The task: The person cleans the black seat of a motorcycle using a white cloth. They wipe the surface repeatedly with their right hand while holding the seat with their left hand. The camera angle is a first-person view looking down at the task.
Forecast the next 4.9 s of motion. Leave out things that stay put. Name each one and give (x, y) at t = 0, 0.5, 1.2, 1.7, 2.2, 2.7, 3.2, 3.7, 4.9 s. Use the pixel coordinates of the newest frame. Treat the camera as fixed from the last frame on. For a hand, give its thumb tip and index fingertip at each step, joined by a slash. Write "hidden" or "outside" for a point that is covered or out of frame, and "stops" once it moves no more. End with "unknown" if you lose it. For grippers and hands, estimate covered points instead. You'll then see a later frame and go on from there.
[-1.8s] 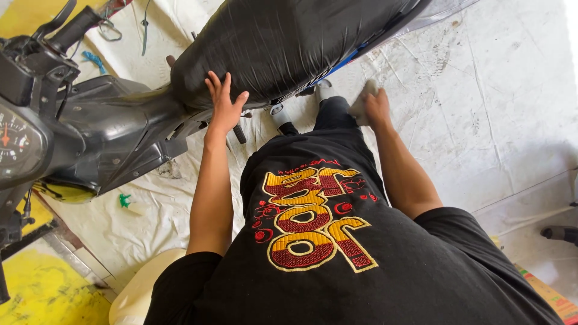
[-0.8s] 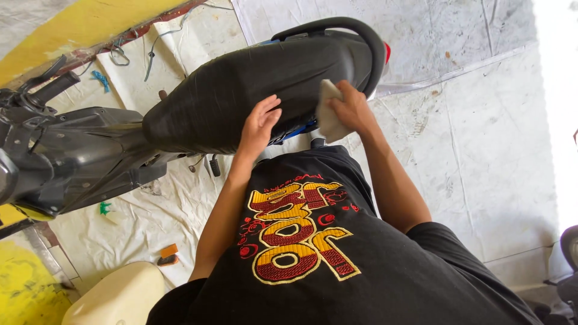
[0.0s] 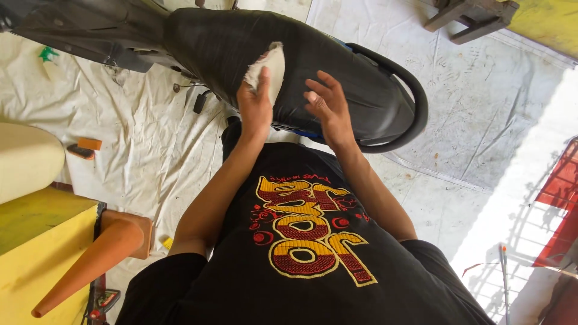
folded off-white cloth: (268, 71) (358, 26) (221, 30) (202, 26) (236, 94) (236, 86) (294, 122) (319, 86) (249, 131)
left hand: (264, 68)/(269, 62) (202, 54)/(211, 45) (126, 32)/(136, 21) (138, 46)/(148, 37) (181, 64)/(190, 54) (203, 96)/(209, 87) (211, 90)/(218, 81) (226, 79)/(222, 59) (201, 60)/(228, 56)
right hand: (309, 95)/(323, 73) (356, 19)/(354, 13) (234, 19)/(235, 26) (200, 64)/(187, 46) (231, 94)/(233, 88) (243, 113)/(240, 107) (296, 134)/(287, 125) (326, 84)/(324, 87) (257, 131)/(257, 127)

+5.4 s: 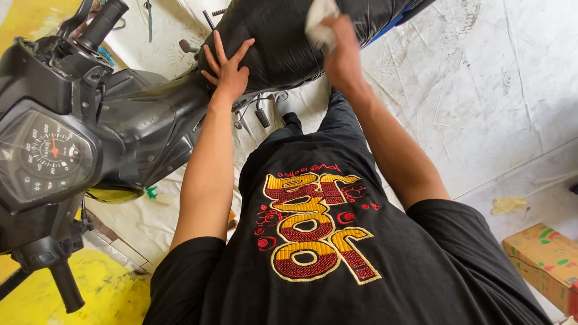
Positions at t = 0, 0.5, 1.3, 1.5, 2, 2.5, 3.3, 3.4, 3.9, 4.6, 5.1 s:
folded off-white cloth: (322, 23) (373, 90) (373, 21) (396, 7) (319, 1) outside outside outside outside outside outside
left hand: (242, 72)/(255, 41) (254, 64)/(250, 48) (289, 67)/(251, 54) (278, 67)/(252, 59) (293, 72)/(256, 55) (284, 69)/(256, 57) (292, 58)/(245, 52) (294, 56)/(247, 50) (293, 63)/(263, 58) (296, 56)/(270, 56) (295, 58)/(269, 56)
right hand: (333, 37)/(328, 21) (374, 81)/(372, 80) (367, 51)/(351, 28) outside (312, 11)/(301, 1) outside outside outside (272, 6)/outside outside outside

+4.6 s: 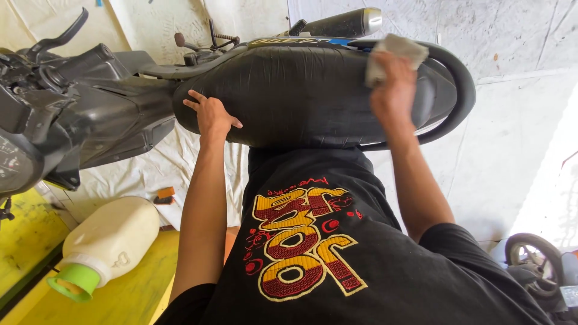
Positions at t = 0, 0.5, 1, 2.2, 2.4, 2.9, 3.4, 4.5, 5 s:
folded off-white cloth: (396, 58) (269, 81) (339, 71) (216, 155) (243, 143) (255, 89) (333, 67) (328, 74) (373, 79)
left hand: (239, 127)/(217, 118) (237, 130)/(215, 118) (226, 134)/(213, 113) (207, 144)/(214, 126) (233, 155)/(238, 140) (243, 92)/(249, 86) (332, 90)/(347, 66) (303, 97)/(329, 79) (371, 102)/(390, 86)
right hand: (385, 81)/(375, 56) (281, 104)/(267, 103) (322, 92)/(311, 69) (208, 151)/(202, 142) (245, 142)/(248, 132) (303, 105)/(315, 85) (394, 81)/(395, 68) (429, 73)/(442, 53) (426, 76)/(433, 61)

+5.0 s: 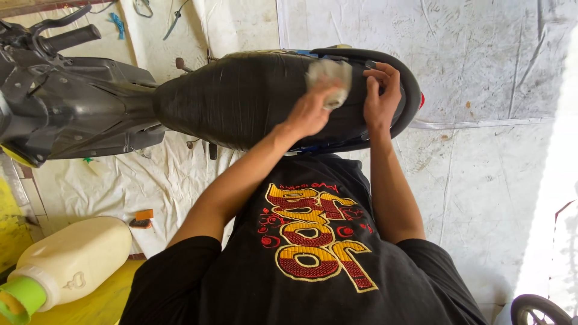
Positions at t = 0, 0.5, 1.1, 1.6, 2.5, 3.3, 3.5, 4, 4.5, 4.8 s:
folded off-white cloth: (329, 82) (306, 132) (225, 105) (298, 19) (183, 83) (361, 87) (243, 99) (309, 42) (270, 104) (329, 5)
left hand: (328, 104)/(343, 89) (304, 127)/(311, 113) (174, 122)/(153, 106) (141, 120)/(138, 112) (125, 129)/(126, 119) (162, 130)/(160, 110) (161, 120)/(157, 107) (225, 96)/(226, 80) (261, 46)/(258, 38) (258, 45)/(256, 39)
right hand: (372, 78)/(377, 65) (315, 130)/(303, 110) (226, 119)/(202, 104) (298, 26)/(304, 27) (188, 106)/(159, 83) (352, 90)/(370, 80) (236, 108)/(223, 89) (300, 51)/(306, 46) (276, 97)/(270, 92) (329, 11)/(330, 7)

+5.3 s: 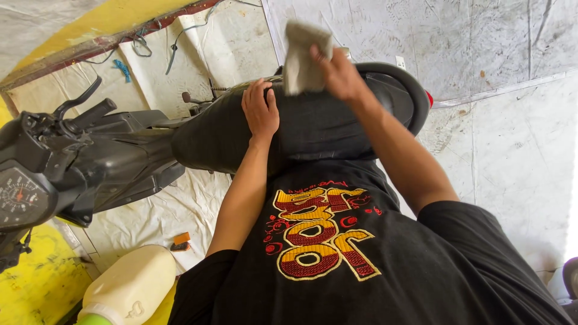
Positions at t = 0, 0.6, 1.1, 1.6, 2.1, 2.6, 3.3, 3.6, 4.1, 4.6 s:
folded off-white cloth: (305, 58) (322, 131) (302, 160) (410, 120) (305, 192) (287, 175) (282, 143) (316, 88) (277, 147) (245, 189)
left hand: (271, 91)/(269, 83) (268, 147)/(257, 129) (270, 188)/(265, 172) (255, 228)/(253, 217) (257, 230)/(255, 218) (248, 203)/(247, 188) (284, 154)/(271, 133) (278, 154)/(263, 131) (261, 162)/(257, 144) (225, 168)/(201, 150)
right hand: (313, 48)/(306, 55) (331, 120)/(325, 115) (307, 174)/(284, 164) (396, 121)/(397, 107) (311, 188)/(311, 183) (288, 185)/(280, 170) (285, 148)/(274, 133) (318, 100)/(315, 89) (282, 145)/(281, 141) (252, 198)/(235, 188)

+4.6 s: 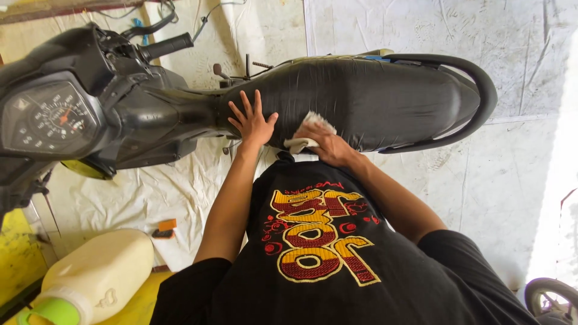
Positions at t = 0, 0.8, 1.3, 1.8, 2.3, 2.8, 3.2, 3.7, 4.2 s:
folded off-white cloth: (309, 132) (290, 136) (297, 106) (261, 144) (284, 149) (302, 153) (231, 146) (270, 145) (312, 97)
left hand: (276, 116)/(256, 91) (269, 128)/(263, 102) (260, 126)/(261, 106) (230, 155)/(260, 139) (202, 143)/(201, 139) (303, 162)/(304, 159) (231, 144)/(229, 139) (267, 148)/(266, 138) (286, 120)/(290, 98)
right hand: (313, 143)/(298, 130) (301, 141)/(289, 124) (296, 128)/(276, 111) (258, 146)/(255, 142) (277, 103)/(267, 83) (281, 105)/(273, 92) (275, 105)/(264, 94) (280, 109)/(273, 103) (305, 94)/(308, 68)

